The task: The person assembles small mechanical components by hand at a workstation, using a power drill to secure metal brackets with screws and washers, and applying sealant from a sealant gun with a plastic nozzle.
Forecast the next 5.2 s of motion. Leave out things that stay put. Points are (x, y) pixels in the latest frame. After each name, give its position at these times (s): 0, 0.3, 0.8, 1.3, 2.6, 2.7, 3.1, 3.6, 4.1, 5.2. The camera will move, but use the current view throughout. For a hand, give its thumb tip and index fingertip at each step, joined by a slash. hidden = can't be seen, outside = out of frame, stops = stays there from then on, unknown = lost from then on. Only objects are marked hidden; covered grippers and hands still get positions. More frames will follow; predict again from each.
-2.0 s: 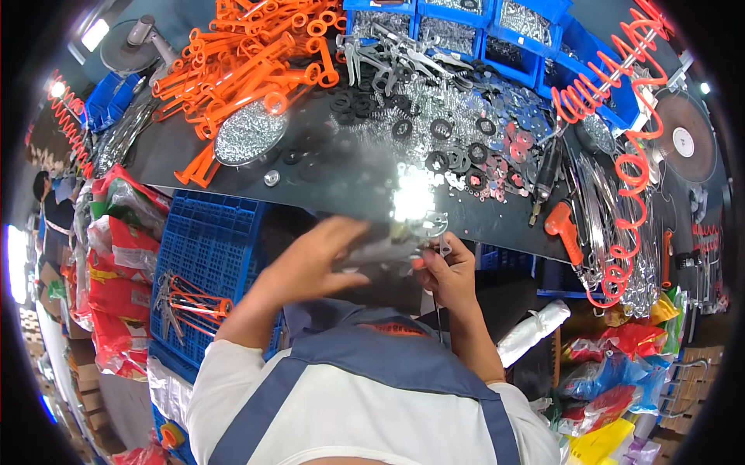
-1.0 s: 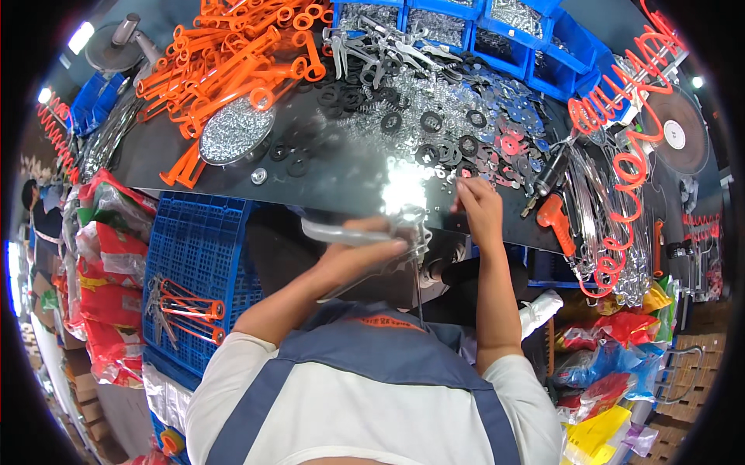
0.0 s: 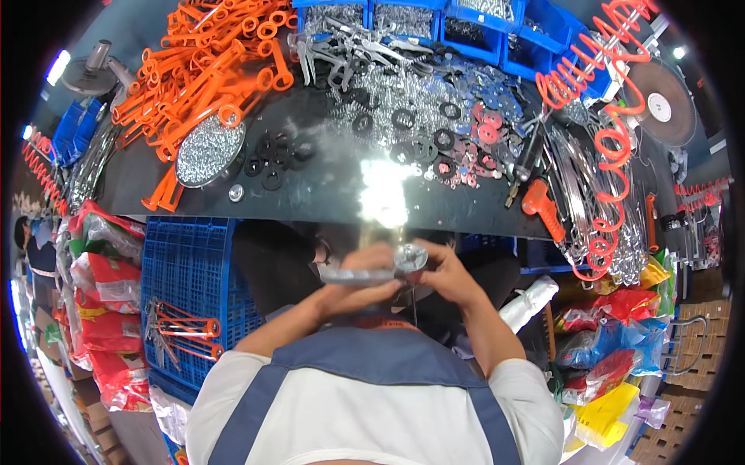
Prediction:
metal caulking gun handle: (378, 273) (361, 265) (347, 281) (385, 280) (380, 270) (377, 270) (377, 272) (379, 274) (372, 283) (372, 283)
left hand: (398, 285)/(401, 274) (388, 272)/(397, 262) (377, 281)/(382, 274) (409, 286)/(411, 275) (383, 278)/(390, 248) (368, 282)/(371, 245) (375, 267)/(377, 254) (382, 265)/(377, 256) (306, 225)/(304, 209) (359, 188)/(372, 181)
right hand: (407, 279)/(400, 258) (447, 153)/(447, 147) (445, 99)/(449, 96) (425, 213)/(423, 203) (450, 173)/(451, 167) (432, 206)/(427, 204) (395, 255)/(403, 264) (408, 230)/(413, 232) (483, 141)/(484, 139) (406, 159)/(396, 159)

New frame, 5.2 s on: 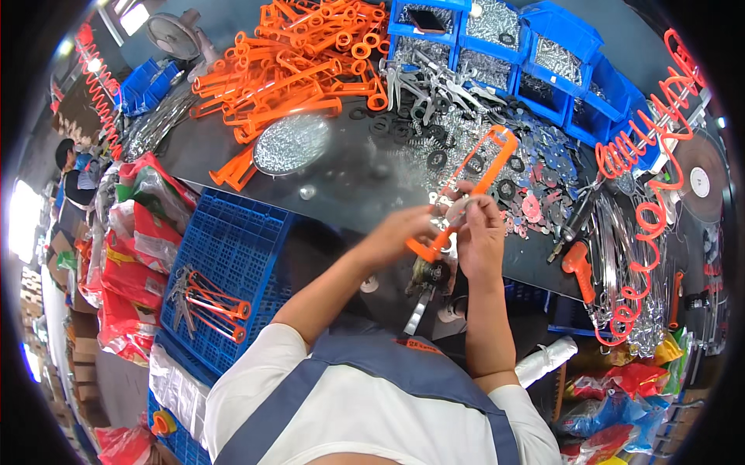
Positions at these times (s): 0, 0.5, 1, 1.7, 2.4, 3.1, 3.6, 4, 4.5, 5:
orange caulking gun frame: (468, 192) (437, 181) (457, 230) (415, 238) (438, 220) (447, 226) (427, 210) stops
orange pneumatic drill: (579, 266) (579, 266) (579, 266) (579, 266) (579, 266) (579, 266) (579, 266) (577, 259) (597, 286) (498, 313)
round metal plate: (463, 209) (472, 241) (477, 272) (443, 274) stops
left hand: (428, 217)/(438, 213) (428, 275)/(440, 240) (436, 290)/(441, 266) (425, 287)/(438, 264) (423, 293)/(432, 271) (341, 142)/(335, 119) (302, 137)/(302, 131) (266, 121)/(274, 116) (349, 241)/(352, 240) (387, 280)/(393, 278)
right hand: (476, 200)/(467, 198) (482, 240)/(481, 236) (476, 282)/(483, 278) (439, 303)/(437, 288) (454, 291)/(453, 278) (456, 288)/(453, 279) (468, 285)/(467, 275) (580, 277)/(582, 257) (584, 298)/(589, 281) (477, 343)/(470, 314)

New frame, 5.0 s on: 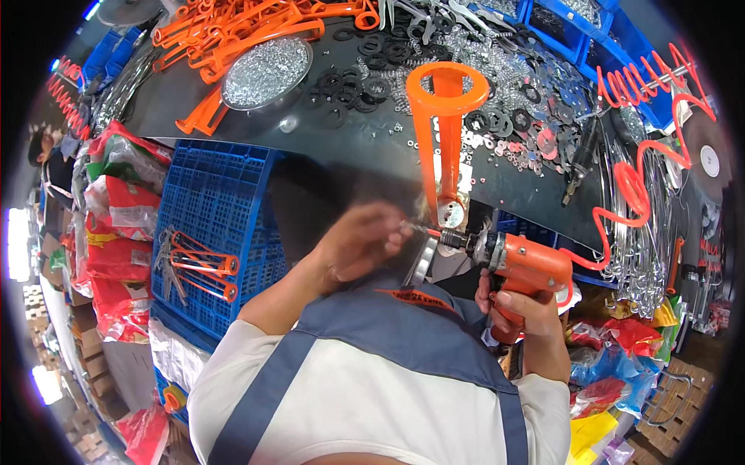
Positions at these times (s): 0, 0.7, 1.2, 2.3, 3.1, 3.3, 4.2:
orange caulking gun frame: (443, 137) (443, 137) (477, 188) (487, 163) (487, 163) (487, 163) (494, 169)
orange pneumatic drill: (524, 265) (539, 271) (528, 236) (547, 273) (508, 274) (507, 275) (502, 225)
left hand: (389, 221)/(395, 219) (416, 238)/(418, 225) (437, 243)/(440, 233) (387, 227)/(396, 218) (392, 225)/(405, 231) (396, 232)/(402, 235) (450, 233)/(445, 196)
right hand: (499, 298)/(488, 262) (513, 294)/(510, 276) (513, 265)/(504, 236) (518, 304)/(519, 258) (481, 300)/(479, 264) (479, 301)/(477, 264) (502, 258)/(491, 221)

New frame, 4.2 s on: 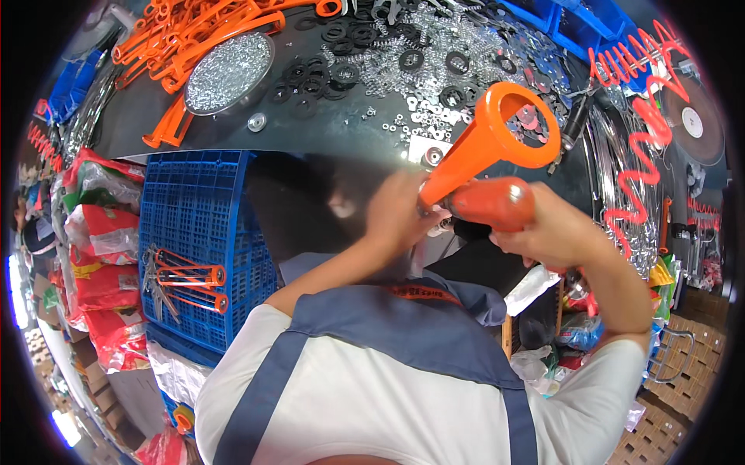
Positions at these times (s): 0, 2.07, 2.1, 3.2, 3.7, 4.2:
metal caulking gun handle: (419, 250) (392, 268) (394, 268) (420, 233) (433, 235) (418, 238)
orange caulking gun frame: (480, 145) (373, 123) (381, 126) (493, 118) (485, 119) (454, 113)
orange pneumatic drill: (495, 203) (585, 193) stops
left hand: (439, 215)/(430, 177) (337, 181)/(413, 152) (360, 185)/(426, 158) (450, 170)/(444, 145) (431, 165)/(446, 164) (436, 163)/(441, 143)
right hand: (497, 236)/(481, 199) (432, 155)/(444, 141) (428, 156)/(440, 142) (468, 144)/(478, 125) (500, 164)/(500, 147) (547, 108)/(581, 114)

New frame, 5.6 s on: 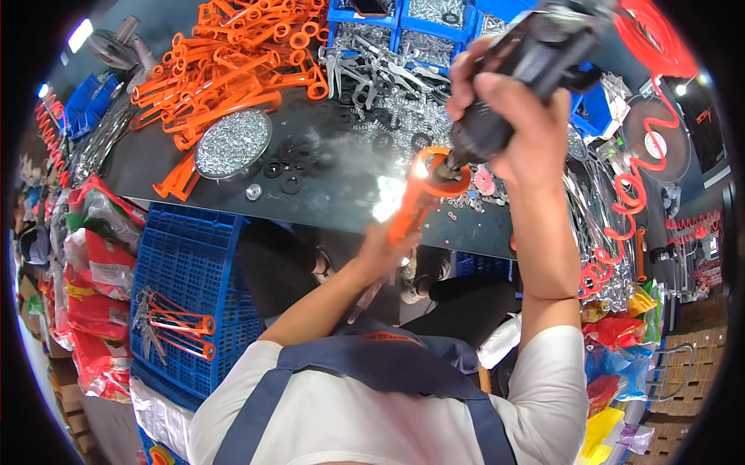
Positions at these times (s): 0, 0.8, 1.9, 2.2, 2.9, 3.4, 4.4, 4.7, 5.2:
metal caulking gun handle: (370, 293) (371, 304) (131, 308) (143, 317) (144, 324) stops
orange caulking gun frame: (421, 195) (417, 193) (186, 301) (179, 300) stops
black pneumatic screwdriver: (524, 81) (510, 148) (523, 186) stops
metal caulking gun handle: hidden hidden hidden hidden (414, 101) (397, 255) (317, 266) (320, 279) (329, 284)
left hand: (417, 236)/(419, 213) (413, 239)/(414, 230) (157, 301)/(157, 285) (168, 319)/(161, 297) (294, 244)/(295, 227) (323, 207)/(312, 171) (334, 255)/(330, 221) (332, 270)/(328, 238) (339, 268)/(342, 244)
right hand: (478, 80)/(471, 49) (498, 154)/(503, 156) (437, 161)/(434, 157) (363, 100)/(376, 98) (423, 120)/(429, 125) (404, 211)/(398, 219) (419, 198)/(422, 197) (390, 174)/(396, 164) (367, 169)/(363, 160)

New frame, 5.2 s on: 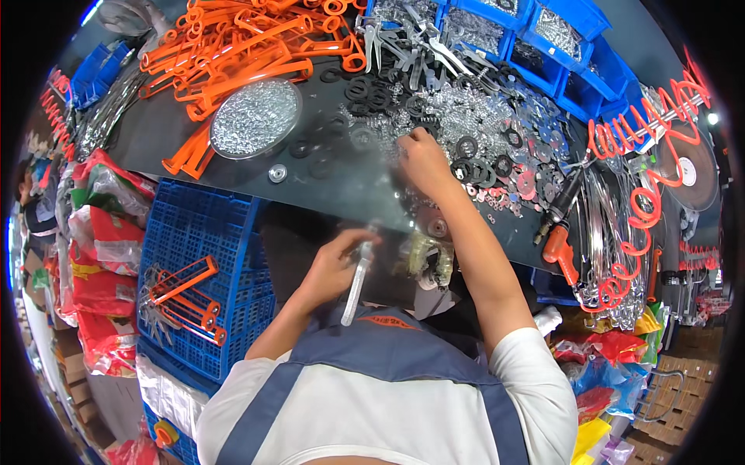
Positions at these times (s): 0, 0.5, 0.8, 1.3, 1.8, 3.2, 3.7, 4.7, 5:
metal caulking gun handle: (357, 281) (339, 274) (374, 259) (394, 271) (405, 281) (383, 287) (342, 282) (372, 307) (369, 312)
left hand: (369, 264)/(375, 239) (374, 253)/(373, 227) (382, 240)/(378, 211) (386, 244)/(384, 215) (405, 249)/(403, 225) (392, 245)/(389, 228) (362, 232)/(362, 230) (409, 279)/(411, 249) (406, 282)/(405, 261)
right hand: (404, 155)/(401, 145) (449, 174)/(448, 171) (419, 209)/(417, 196) (435, 218)/(438, 209) (423, 249)/(426, 240) (438, 237)/(449, 219) (506, 201)/(510, 195) (430, 268)/(427, 280) (422, 264)/(416, 274)

